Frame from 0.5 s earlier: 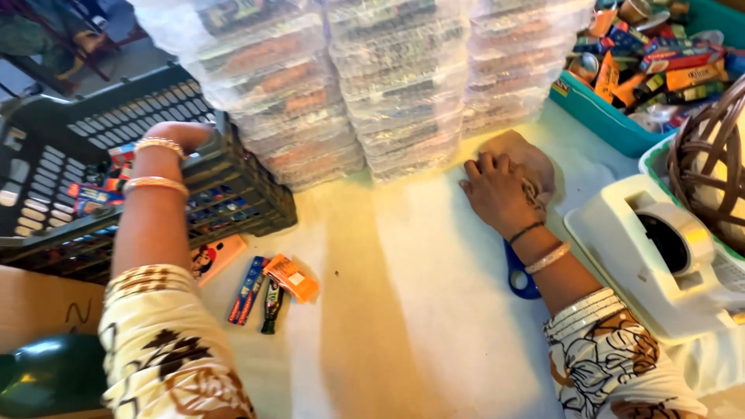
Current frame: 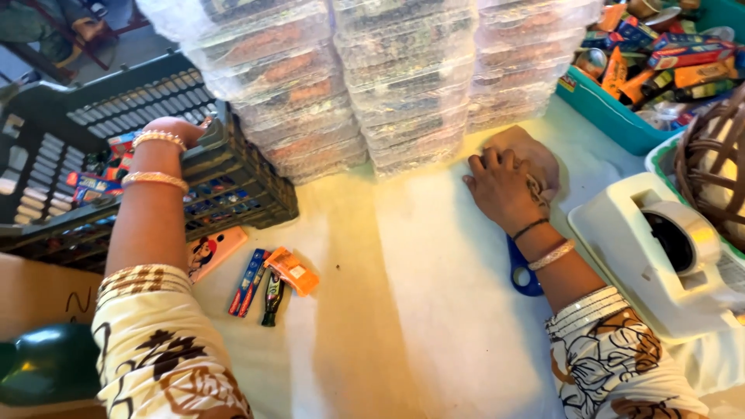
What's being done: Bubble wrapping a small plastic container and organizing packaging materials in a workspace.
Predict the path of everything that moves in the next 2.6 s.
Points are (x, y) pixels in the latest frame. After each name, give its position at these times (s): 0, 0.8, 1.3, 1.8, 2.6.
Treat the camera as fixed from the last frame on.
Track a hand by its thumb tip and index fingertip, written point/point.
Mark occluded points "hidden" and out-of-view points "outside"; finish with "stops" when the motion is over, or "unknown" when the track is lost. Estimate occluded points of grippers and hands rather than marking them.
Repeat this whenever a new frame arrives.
left hand: (213, 130)/(195, 146) (208, 124)/(215, 123) (180, 156)/(166, 168) (193, 156)/(169, 154) (198, 154)/(176, 156)

